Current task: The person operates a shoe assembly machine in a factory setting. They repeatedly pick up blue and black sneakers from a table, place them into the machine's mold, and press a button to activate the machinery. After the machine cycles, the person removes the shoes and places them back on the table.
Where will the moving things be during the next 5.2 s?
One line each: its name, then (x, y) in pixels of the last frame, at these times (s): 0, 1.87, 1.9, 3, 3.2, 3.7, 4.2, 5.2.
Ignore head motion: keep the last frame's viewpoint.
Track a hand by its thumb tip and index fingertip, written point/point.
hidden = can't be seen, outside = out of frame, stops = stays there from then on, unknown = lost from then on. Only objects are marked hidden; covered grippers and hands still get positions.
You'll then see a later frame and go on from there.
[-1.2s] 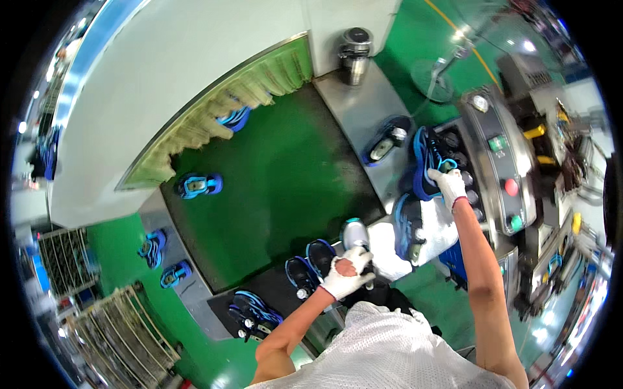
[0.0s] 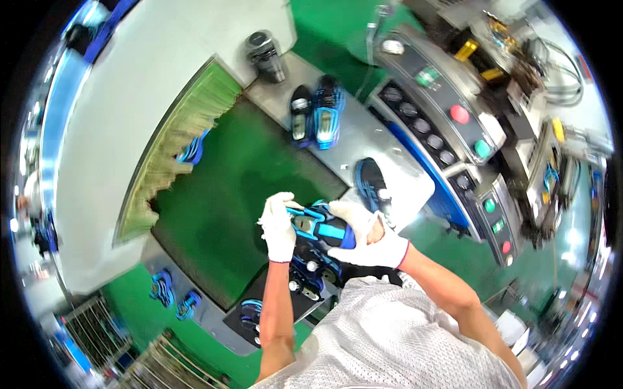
black and blue sneaker with cyan stripes: (322, 226) (570, 201) (567, 189) (565, 178) stops
black and blue sneaker with cyan stripes: (550, 178) (527, 211) (515, 213) (413, 178) (413, 178) (404, 167) stops
left hand: (275, 199)/(288, 197) (519, 225)/(515, 200) (507, 227)/(502, 200) (412, 233)/(405, 219) (380, 233)/(372, 222) (379, 200)/(381, 185) (366, 220)/(353, 199) (339, 222)/(330, 210)
right hand: (338, 251)/(337, 207) (559, 199)/(556, 199) (556, 188)/(553, 188) (470, 203)/(486, 180) (432, 208)/(448, 180) (396, 192)/(415, 175) (394, 191)/(414, 171) (398, 196)/(414, 174)

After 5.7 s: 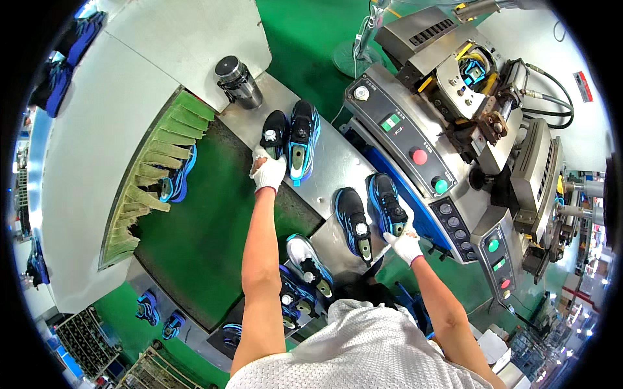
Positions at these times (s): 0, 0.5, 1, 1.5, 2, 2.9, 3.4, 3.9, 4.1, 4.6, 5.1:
black sneaker with purple-blue sole and dial: (274, 137) (260, 183) (291, 215) (263, 188) (275, 138) (272, 149) stops
white sneaker with teal sole: (309, 264) (309, 264) (309, 264) (309, 264) (309, 264) (309, 264) (309, 264) (309, 264) (309, 264) (307, 261) (306, 251)
left hand: (281, 156)/(260, 149) (262, 198)/(246, 190) (292, 232)/(266, 216) (268, 203)/(238, 188) (275, 163)/(252, 149) (342, 309)/(336, 299) (338, 318)/(328, 314) (338, 314)/(328, 307) (334, 315)/(326, 307) (319, 266)/(291, 258) (320, 258)/(303, 247)
right hand: (385, 236)/(404, 215) (386, 234)/(405, 216) (376, 230)/(388, 221) (376, 231)/(387, 225) (379, 234)/(392, 225) (404, 277)/(406, 271) (410, 297)/(409, 294) (404, 286)/(404, 282) (403, 293)/(403, 290) (414, 272)/(415, 267) (409, 272)/(413, 266)

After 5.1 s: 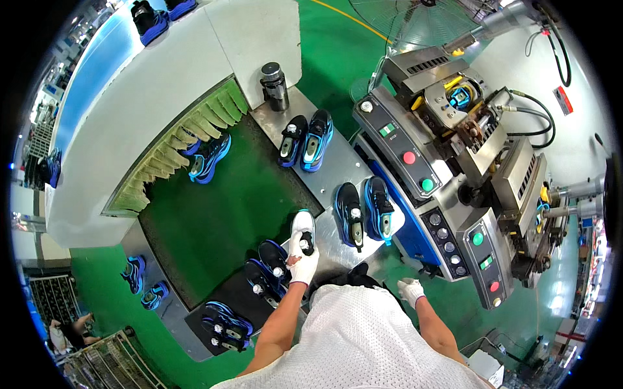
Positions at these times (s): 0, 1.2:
right hand: (398, 283)/(403, 280) (400, 264)/(402, 258)

